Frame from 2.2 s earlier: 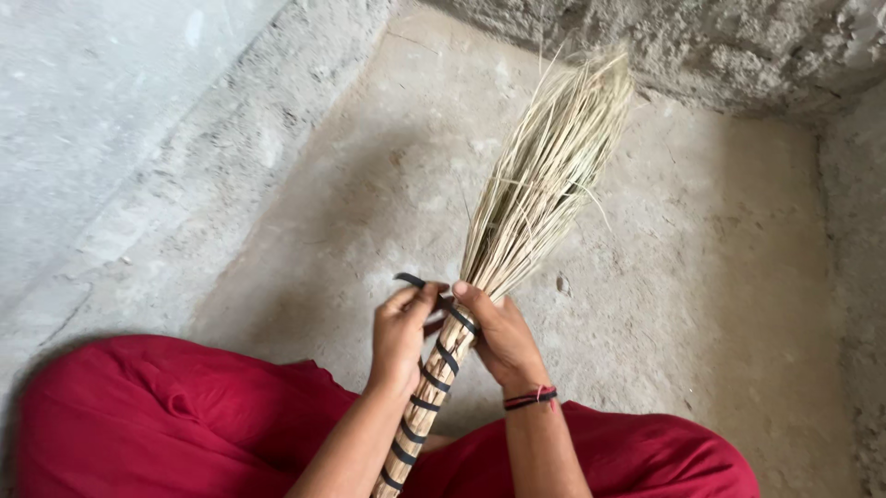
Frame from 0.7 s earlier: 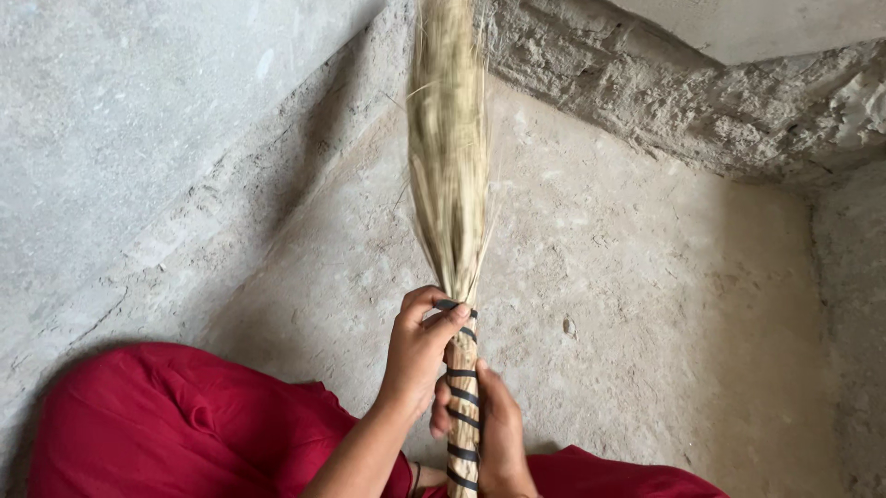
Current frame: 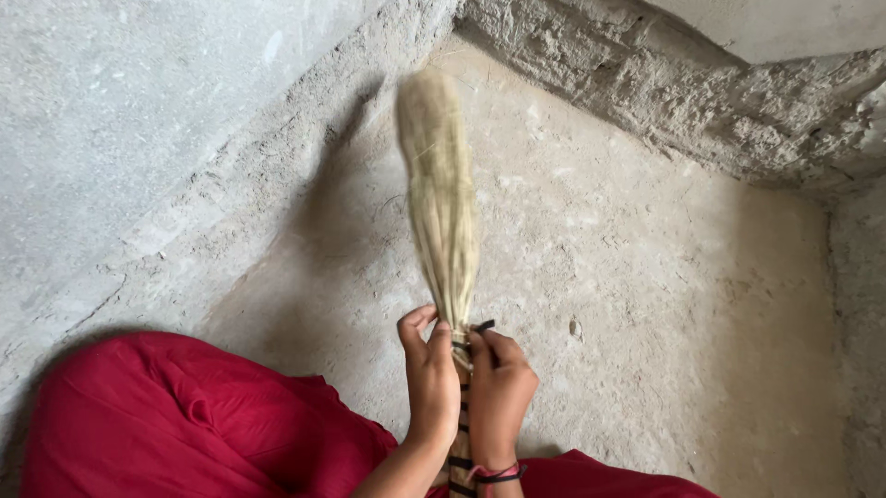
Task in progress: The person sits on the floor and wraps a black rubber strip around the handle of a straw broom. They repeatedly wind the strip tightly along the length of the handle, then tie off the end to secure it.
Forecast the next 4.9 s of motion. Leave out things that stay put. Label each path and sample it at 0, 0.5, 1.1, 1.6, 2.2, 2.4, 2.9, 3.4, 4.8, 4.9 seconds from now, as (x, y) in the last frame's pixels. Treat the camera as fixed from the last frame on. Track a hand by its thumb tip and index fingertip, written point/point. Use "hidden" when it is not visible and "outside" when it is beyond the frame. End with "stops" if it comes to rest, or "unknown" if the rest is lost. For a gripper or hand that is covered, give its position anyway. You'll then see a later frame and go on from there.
straw broom: (454, 297) (452, 289) (451, 289) (419, 290) (361, 316) (359, 326) (364, 330) (365, 326) (362, 337) (363, 334)
black rubber strip: (462, 367) (451, 392) (454, 403) (421, 392) (378, 408) (378, 410) (380, 410) (378, 411) (378, 419) (377, 420)
left hand: (444, 327)/(438, 316) (447, 323)/(471, 333) (478, 333)/(463, 321) (418, 333)/(438, 318) (358, 345)/(358, 349) (348, 358)/(354, 357) (343, 361)/(349, 357) (356, 370)/(357, 359) (356, 373)/(355, 365) (362, 380)/(357, 371)
right hand: (479, 338)/(482, 331) (500, 343)/(488, 342) (493, 365)/(490, 362) (448, 355)/(449, 346) (391, 363)/(395, 354) (389, 364)/(390, 356) (390, 363)/(391, 357) (387, 371)/(383, 361) (379, 367)/(368, 366) (378, 373)/(364, 370)

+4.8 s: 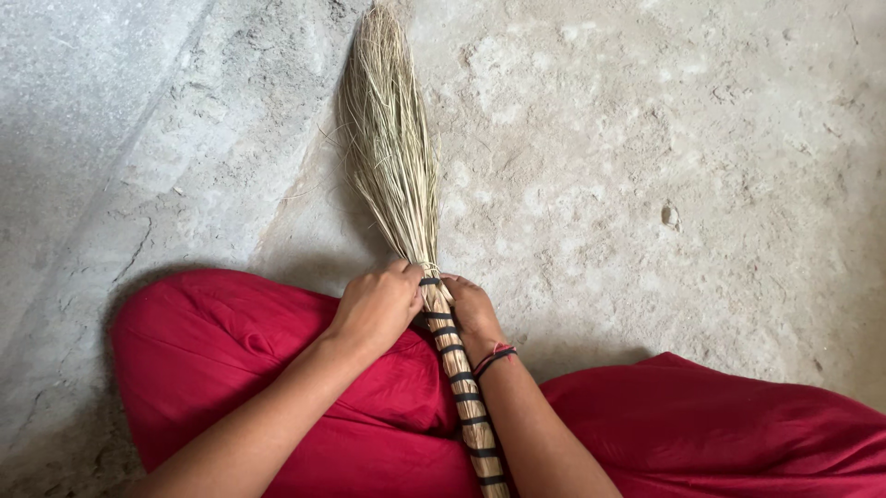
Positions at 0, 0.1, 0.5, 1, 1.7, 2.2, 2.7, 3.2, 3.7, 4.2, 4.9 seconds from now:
straw broom: (418, 252) (419, 248) (413, 254) (424, 249) (396, 257) (379, 251) (390, 255) (379, 252) (384, 255) stops
black rubber strip: (444, 332) (444, 333) (437, 336) (447, 336) (430, 343) (412, 347) (428, 349) (426, 343) stops
left hand: (412, 292)/(411, 283) (420, 298)/(413, 290) (415, 299)/(408, 294) (431, 284)/(427, 281) (403, 283)/(396, 262) (395, 287)/(385, 258) (405, 290)/(393, 262) (384, 275)/(390, 268) (376, 263)/(380, 254) (389, 275)/(388, 270) (405, 277)/(401, 271)
right hand: (443, 280)/(432, 279) (443, 285)/(429, 283) (446, 286)/(432, 288) (462, 269)/(460, 267) (417, 282)/(410, 277) (401, 282)/(385, 266) (413, 277)/(407, 270) (404, 283)/(408, 275) (406, 280)/(409, 271) (415, 267)/(408, 260) (405, 291)/(415, 271)

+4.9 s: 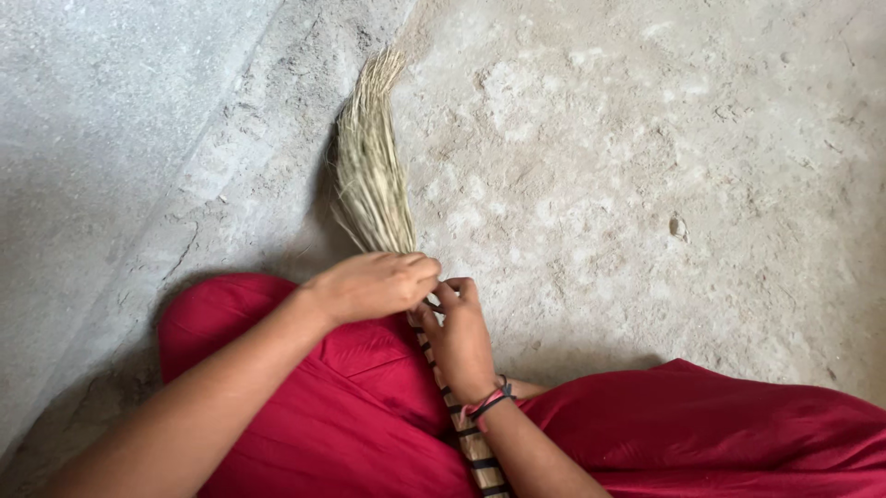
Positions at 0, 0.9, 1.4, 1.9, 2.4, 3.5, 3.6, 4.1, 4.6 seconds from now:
straw broom: (406, 270) (423, 272) (480, 228) (497, 227) (496, 235) (735, 171) (785, 215) outside (763, 309)
black rubber strip: (431, 360) (453, 356) (493, 320) (503, 323) (509, 328) (836, 341) outside outside outside
left hand: (419, 292)/(415, 287) (418, 256)/(391, 239) (488, 245)/(507, 273) (503, 240)/(521, 264) (506, 251)/(525, 282) (409, 145)/(448, 164) (280, 114)/(349, 139) (239, 107)/(322, 138) (212, 110)/(301, 143)
right hand: (417, 306)/(428, 287) (446, 285)/(445, 287) (518, 254)/(513, 256) (520, 254)/(519, 252) (554, 245)/(550, 246) (747, 234)/(760, 189) (792, 293)/(803, 226) outside (873, 325)/(875, 279)

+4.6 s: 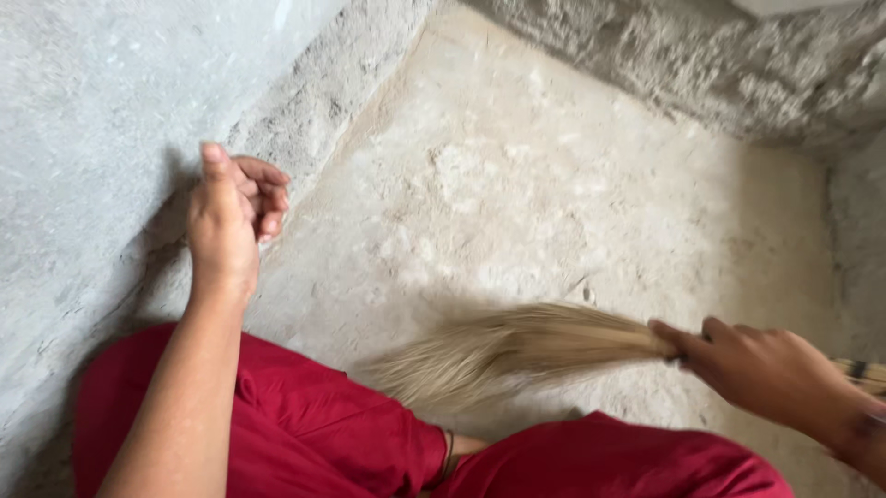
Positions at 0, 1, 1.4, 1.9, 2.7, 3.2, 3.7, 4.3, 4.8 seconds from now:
straw broom: (637, 340) (633, 292) (566, 206) (629, 282) (509, 258) (472, 312) (464, 353) (453, 354) (452, 355)
black rubber strip: (844, 369) (503, 286) (589, 313) (655, 288) (509, 342) (499, 387) (492, 440) (475, 403) (481, 444)
left hand: (212, 151)/(284, 189) (205, 164)/(274, 201) (155, 147)/(240, 179) (295, 184)/(339, 222) (394, 255)/(398, 274) (467, 331)/(450, 321) (453, 373)/(457, 376) (467, 393)/(460, 409) (467, 389)/(464, 385)
right hand: (701, 346)/(696, 315) (647, 291)/(612, 269) (570, 203)/(561, 218) (642, 301)/(655, 303) (519, 263)/(508, 258) (487, 343)/(486, 321) (471, 402)/(471, 402) (462, 406)/(479, 372) (483, 399)/(478, 391)

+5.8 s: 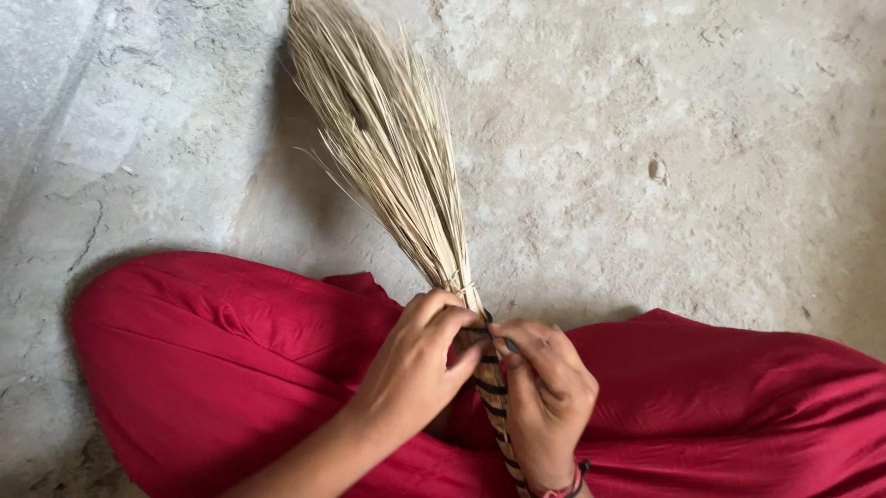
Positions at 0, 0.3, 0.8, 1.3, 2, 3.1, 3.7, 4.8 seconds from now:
straw broom: (450, 270) (459, 273) (452, 275) (413, 262) (391, 273) (385, 275) (388, 273) (398, 279)
black rubber strip: (490, 373) (498, 376) (499, 378) (479, 386) (455, 391) (447, 381) (446, 376) (460, 379)
left hand: (481, 347)/(472, 322) (490, 338)/(486, 327) (485, 343)/(482, 323) (462, 343)/(476, 339) (450, 338)/(454, 334) (444, 326)/(447, 324) (447, 309)/(450, 304) (444, 326)/(438, 323)
right hand: (510, 348)/(503, 329) (511, 341)/(511, 327) (510, 343)/(507, 327) (488, 393)/(479, 371) (469, 354)/(466, 342) (443, 340)/(436, 334) (462, 333)/(482, 294) (463, 334)/(463, 303)

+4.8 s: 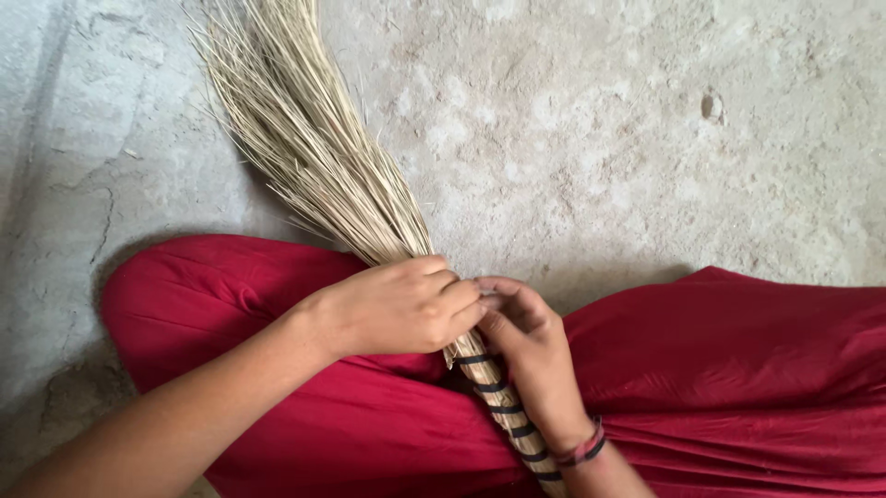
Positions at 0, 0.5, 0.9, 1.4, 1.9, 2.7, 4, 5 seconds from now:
straw broom: (410, 257) (403, 254) (405, 258) (419, 250) (469, 239) (473, 167) (445, 153) (434, 137)
black rubber strip: (478, 362) (467, 363) (463, 366) (470, 326) (510, 328) (481, 282) (464, 275) (464, 278)
left hand: (460, 308)/(453, 305) (462, 329)/(464, 299) (464, 338)/(455, 309) (453, 322)/(451, 296) (508, 312)/(510, 302) (459, 214)/(454, 223) (456, 214)/(449, 209) (442, 185)/(437, 182)
right hand: (482, 314)/(481, 280) (458, 332)/(460, 311) (467, 346)/(463, 315) (452, 358)/(466, 317) (497, 358)/(518, 295) (459, 218)/(497, 177) (476, 226)/(474, 208) (449, 199)/(453, 180)

